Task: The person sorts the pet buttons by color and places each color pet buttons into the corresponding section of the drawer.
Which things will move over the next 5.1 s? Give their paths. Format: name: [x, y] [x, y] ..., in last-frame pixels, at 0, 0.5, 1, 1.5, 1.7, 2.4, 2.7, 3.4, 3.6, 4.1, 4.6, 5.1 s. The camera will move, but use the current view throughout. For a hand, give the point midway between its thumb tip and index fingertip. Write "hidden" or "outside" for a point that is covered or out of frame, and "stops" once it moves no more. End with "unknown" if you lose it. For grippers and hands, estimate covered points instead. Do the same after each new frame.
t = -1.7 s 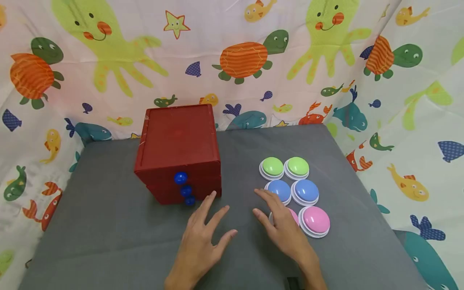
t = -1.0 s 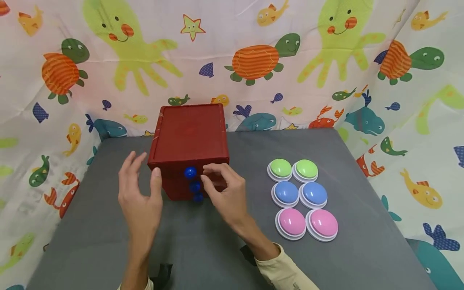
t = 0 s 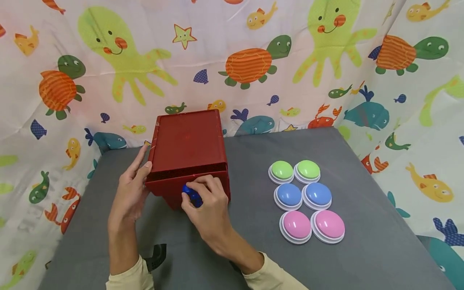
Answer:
red drawer with blue knob: [188, 182] [186, 196] [187, 203] stops
green pet button: [281, 172] [281, 172] [281, 172] [281, 172] [281, 172] [277, 170] [278, 172] [259, 152] [235, 155] [162, 194] [162, 205] [163, 205]
right hand: [187, 189] [186, 213] [186, 225] [187, 230] [223, 208] [273, 171] [272, 173] [254, 151] [227, 154] [158, 195] [158, 207] [161, 199]

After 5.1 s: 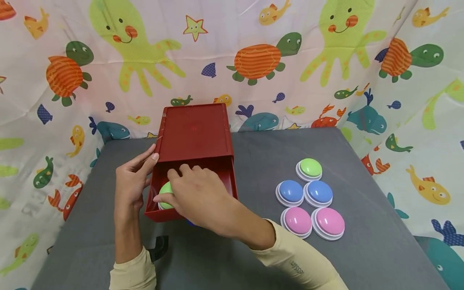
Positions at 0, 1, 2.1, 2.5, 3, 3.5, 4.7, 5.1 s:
red drawer with blue knob: [173, 215] [173, 215] [173, 215] [173, 215] [173, 215] [173, 215] [173, 215] [192, 203]
green pet button: [310, 169] [309, 170] [295, 149] [256, 155] [211, 181] [208, 188] stops
right hand: [170, 189] [307, 171] [290, 151] [253, 161] [209, 183] [205, 190] [198, 182] [182, 224]

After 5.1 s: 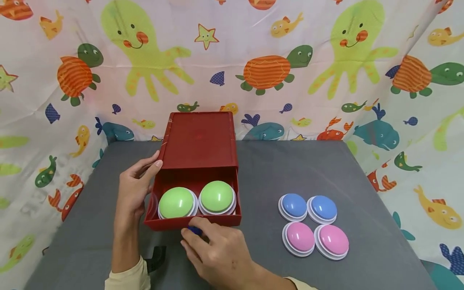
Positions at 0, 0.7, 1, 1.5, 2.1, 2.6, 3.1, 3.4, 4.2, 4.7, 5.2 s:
red drawer with blue knob: [196, 213] [197, 172] stops
red drawer with blue knob: hidden [190, 190] [190, 190] [190, 190] [198, 191] [199, 200] [199, 211] stops
right hand: [185, 236] [192, 181] [193, 183] [213, 193] [199, 195] [197, 216] [196, 233] [195, 236] [279, 192] [283, 202] [283, 200]

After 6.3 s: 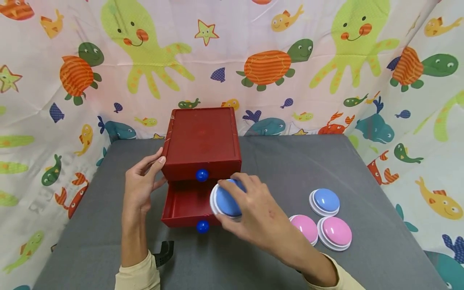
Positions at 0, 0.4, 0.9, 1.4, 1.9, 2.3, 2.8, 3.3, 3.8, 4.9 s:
blue pet button: [228, 200] [189, 201] [176, 194] [180, 199] [184, 203] [186, 207] stops
right hand: [220, 200] [183, 205] [172, 197] [176, 204] [176, 206] [183, 201] [247, 182] [311, 188] [315, 201] [314, 195]

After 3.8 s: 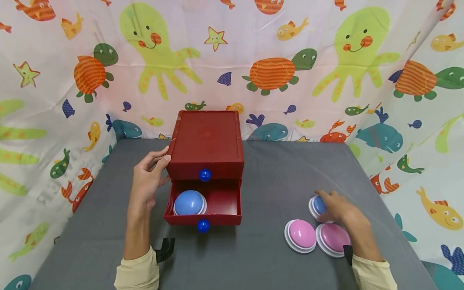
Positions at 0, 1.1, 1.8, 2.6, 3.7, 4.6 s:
blue pet button: [320, 207] [319, 199] [301, 186] [240, 188] [218, 199] [213, 201]
right hand: [315, 206] [314, 200] [295, 186] [237, 191] [216, 201] [213, 199]

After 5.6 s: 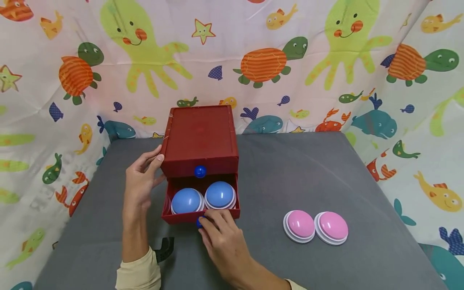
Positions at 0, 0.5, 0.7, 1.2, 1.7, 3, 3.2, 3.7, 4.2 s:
red drawer with blue knob: [202, 210] [201, 202] [201, 193] [198, 184] [202, 183] stops
red drawer with blue knob: hidden hidden hidden [199, 195] [199, 195] [204, 208] stops
right hand: [199, 226] [201, 211] [201, 201] [202, 188] [212, 197] [205, 233] [204, 238] [204, 242] [211, 238]

